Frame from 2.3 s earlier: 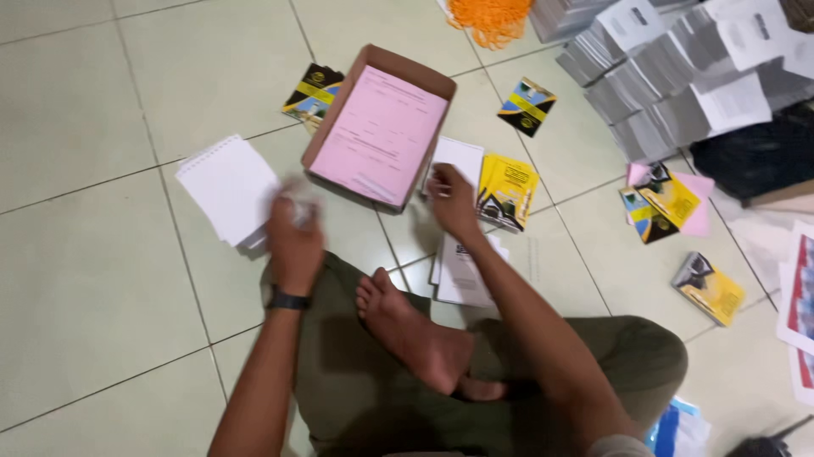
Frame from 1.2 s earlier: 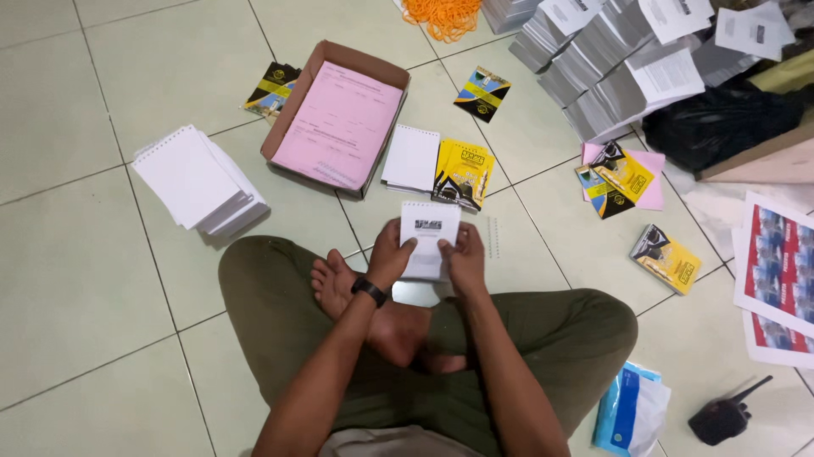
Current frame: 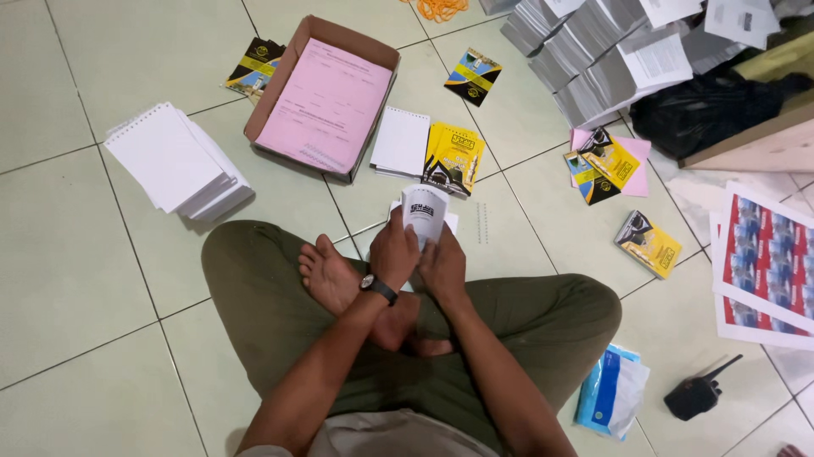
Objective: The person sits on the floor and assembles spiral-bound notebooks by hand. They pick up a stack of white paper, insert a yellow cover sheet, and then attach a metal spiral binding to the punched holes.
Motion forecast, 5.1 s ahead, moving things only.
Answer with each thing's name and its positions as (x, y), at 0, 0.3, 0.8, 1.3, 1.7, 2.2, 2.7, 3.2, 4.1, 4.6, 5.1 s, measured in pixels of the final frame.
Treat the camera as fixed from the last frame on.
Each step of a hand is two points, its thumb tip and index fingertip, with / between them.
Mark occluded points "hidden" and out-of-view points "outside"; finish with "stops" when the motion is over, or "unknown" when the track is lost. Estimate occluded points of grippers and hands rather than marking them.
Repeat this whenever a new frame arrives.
printed white page stack: (424, 215) (407, 207) (378, 187) (389, 197) (380, 205) (351, 191) (348, 187) (380, 206) (432, 223) (431, 222) (436, 230)
yellow cover sheet: (452, 160) (452, 160) (451, 155) (443, 159) (376, 185) (342, 178) (340, 175) (351, 174) hidden hidden hidden
blank white punched sheet: (401, 141) (401, 141) (401, 141) (401, 141) (401, 141) (401, 141) (398, 142) (391, 179) (432, 223) (431, 222) (436, 231)
left hand: (410, 226)/(404, 210) (400, 213)/(385, 194) (371, 192)/(359, 176) (384, 200)/(375, 187) (373, 185)/(368, 177) (340, 187)/(330, 184) (338, 185)/(328, 184) (361, 173)/(360, 173) (408, 228)/(412, 207) (420, 220)/(414, 215) (429, 226)/(423, 220)
right hand: (431, 238)/(440, 218) (429, 227)/(438, 205) (457, 189)/(449, 172) (465, 169)/(464, 167) (385, 220)/(377, 207) (394, 175)/(388, 151) (402, 173)/(400, 176) (407, 211)/(391, 203) (440, 232)/(443, 228) (435, 228)/(442, 221) (479, 227)/(488, 214)

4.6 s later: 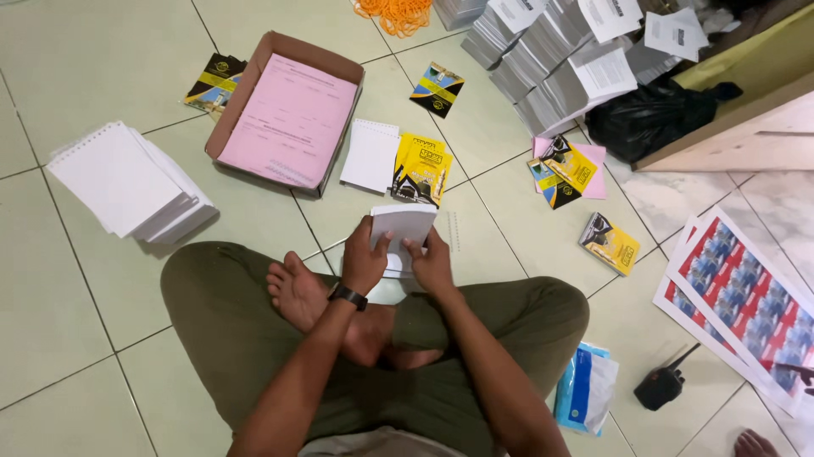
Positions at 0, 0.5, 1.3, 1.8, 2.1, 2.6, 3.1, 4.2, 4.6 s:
printed white page stack: (402, 232) (406, 241) (407, 246) (407, 250) (413, 257) (415, 259) (412, 260) (415, 269) (417, 268)
blank white punched sheet: (402, 232) (406, 241) (406, 245) (406, 250) (412, 257) (414, 259) (411, 259) (413, 268) (416, 268)
metal spiral binding: (453, 231) (440, 223) (414, 206) (417, 209) (427, 215) (426, 213) (424, 213) (434, 225) (434, 227)
left hand: (391, 231)/(384, 226) (399, 236)/(393, 231) (400, 239)/(402, 233) (402, 244)/(404, 238) (405, 249)/(408, 240) (407, 252)/(411, 236) (405, 249)/(409, 239) (410, 260)/(414, 247) (412, 258)/(414, 245)
right hand: (406, 238)/(413, 231) (450, 235)/(458, 222) (421, 212)/(416, 199) (420, 215)/(419, 202) (424, 225)/(426, 211) (411, 222)/(416, 212) (407, 215)/(410, 211) (420, 228)/(432, 227) (433, 231)/(444, 232)

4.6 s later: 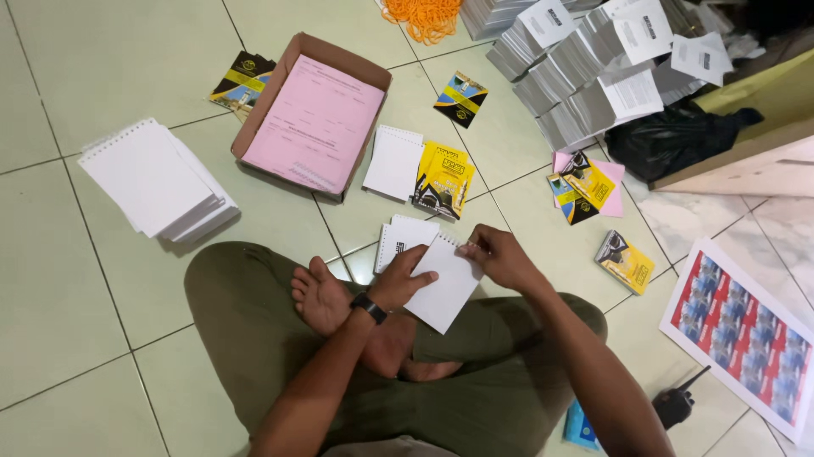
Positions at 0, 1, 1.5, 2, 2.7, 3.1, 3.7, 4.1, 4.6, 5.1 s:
printed white page stack: (443, 286) (441, 280) (441, 284) (444, 287) (444, 286) (446, 289) (444, 284) (442, 284) (441, 277) (390, 244)
blank white punched sheet: (443, 286) (441, 280) (441, 285) (444, 287) (444, 286) (446, 289) (443, 284) (442, 284) (441, 277) (389, 244)
metal spiral binding: (458, 244) (460, 241) (459, 245) (459, 244) (455, 240) (457, 246) (458, 247) (453, 240) (451, 240) (382, 202)
left hand: (438, 275)/(440, 261) (436, 269)/(438, 254) (435, 275)/(438, 260) (441, 276)/(442, 261) (437, 276)/(440, 260) (438, 277)/(442, 263) (436, 277)/(439, 263) (436, 276)/(436, 257) (430, 269)/(432, 248) (373, 242)/(348, 217)
right hand: (461, 249)/(471, 251) (467, 251)/(482, 251) (461, 257)/(473, 253) (449, 253)/(461, 248) (446, 255)/(450, 233) (459, 255)/(460, 250) (464, 264)/(473, 258) (443, 248)/(448, 237) (452, 249)/(459, 238) (391, 269)/(404, 238)

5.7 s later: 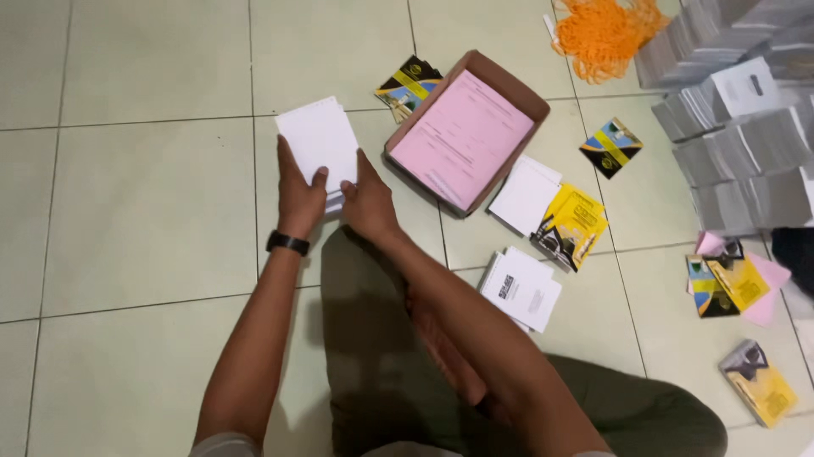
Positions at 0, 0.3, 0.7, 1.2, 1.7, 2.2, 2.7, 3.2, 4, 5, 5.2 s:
printed white page stack: (519, 287) (519, 287) (519, 287) (528, 301) (565, 288) (552, 284) (555, 295) (561, 277) (524, 243) (471, 225) (472, 224)
yellow cover sheet: hidden hidden (575, 226) (575, 226) (575, 226) (575, 226) (575, 226) (575, 226) (580, 225) (467, 212) (468, 212)
left hand: (322, 171)/(278, 137) (323, 168)/(278, 136) (492, 268)/(486, 236) (516, 246)/(493, 233) (540, 279)/(533, 258) (532, 278)/(522, 257) (538, 280)/(525, 263) (543, 278)/(534, 255) (512, 241)/(507, 229) (462, 213)/(453, 206) (462, 210)/(453, 203)
right hand: (343, 174)/(360, 151) (366, 191)/(379, 164) (531, 289)/(532, 265) (535, 305)/(545, 284) (551, 292)/(570, 271) (548, 293)/(553, 283) (550, 298)/(554, 298) (544, 292)/(552, 290) (573, 261)/(570, 261) (514, 228)/(521, 205) (528, 224)/(521, 210)

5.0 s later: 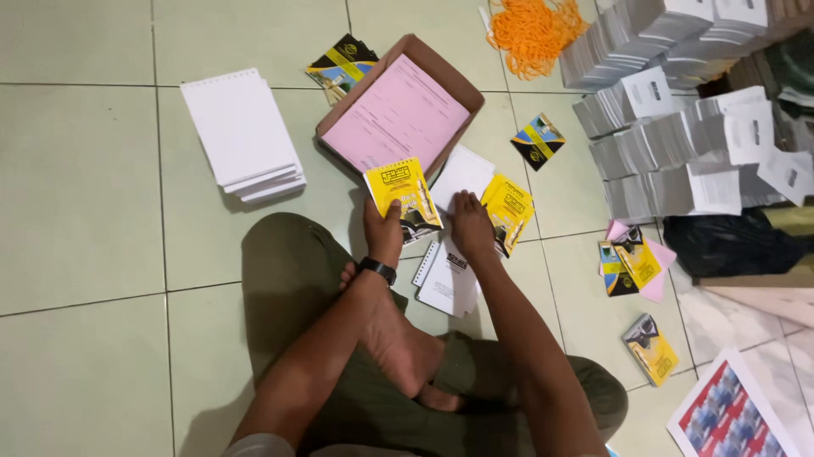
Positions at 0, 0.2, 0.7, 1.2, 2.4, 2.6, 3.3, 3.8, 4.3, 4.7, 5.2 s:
printed white page stack: (407, 213) (408, 213) (415, 217) (464, 248) (481, 257) (449, 218) (348, 158) (429, 187) (468, 241) (468, 243) (475, 249)
blank white punched sheet: (462, 178) (463, 176) (461, 183) (459, 246) (474, 255) (440, 217) (343, 162) (415, 186) (456, 238) (456, 240) (464, 245)
metal spiral binding: hidden hidden hidden hidden hidden hidden hidden (572, 271) (530, 305) (518, 292) (529, 291)
metal spiral binding: hidden hidden hidden hidden hidden hidden hidden (570, 266) (516, 286) stops
left hand: (398, 201)/(389, 194) (398, 198)/(389, 191) (406, 202)/(394, 193) (460, 246)/(457, 225) (471, 263)/(466, 242) (446, 224)/(428, 196) (344, 168)/(327, 155) (425, 194)/(413, 171) (462, 242)/(457, 229) (462, 243)/(457, 231) (468, 250)/(464, 239)
right hand: (449, 217)/(456, 194) (463, 213)/(456, 199) (478, 210)/(474, 193) (463, 267)/(480, 242) (470, 275)/(476, 268) (465, 251)/(477, 223) (392, 166)/(396, 154) (568, 283)/(578, 275) (534, 298)/(544, 295) (524, 292)/(523, 288) (537, 296)/(535, 294)

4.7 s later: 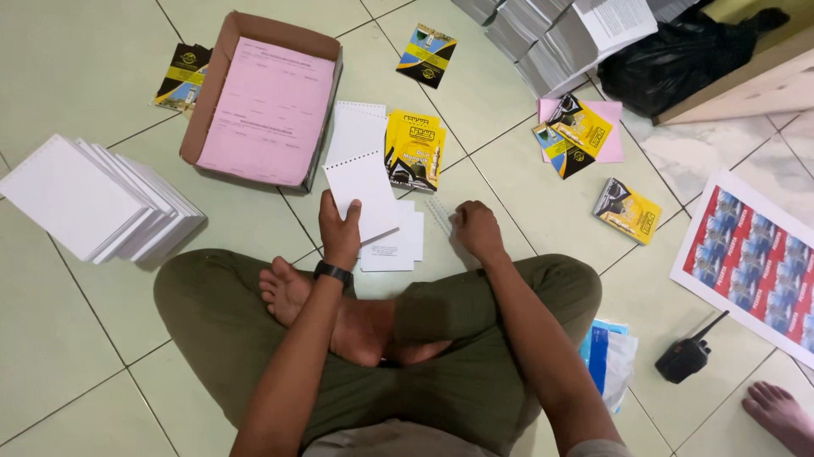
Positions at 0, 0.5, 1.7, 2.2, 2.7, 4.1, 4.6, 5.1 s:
printed white page stack: (362, 199) (369, 202) (404, 248) (405, 249) (406, 251) (414, 254) stops
blank white punched sheet: (362, 199) (369, 202) (404, 248) (405, 249) (406, 251) (414, 254) stops
metal spiral binding: (454, 218) (460, 214) (422, 206) (423, 208) (424, 209) (427, 214) stops
left hand: (355, 202)/(346, 192) (362, 206)/(354, 197) (403, 242)/(402, 233) (402, 241)/(405, 233) (403, 245)/(407, 234) (407, 251)/(409, 229) (409, 251)/(413, 229) (405, 249)/(411, 236)
right hand: (459, 216)/(459, 213) (468, 215)/(467, 214) (432, 212)/(429, 200) (427, 210)/(433, 209) (431, 207)/(431, 212) (420, 221)/(422, 213) stops

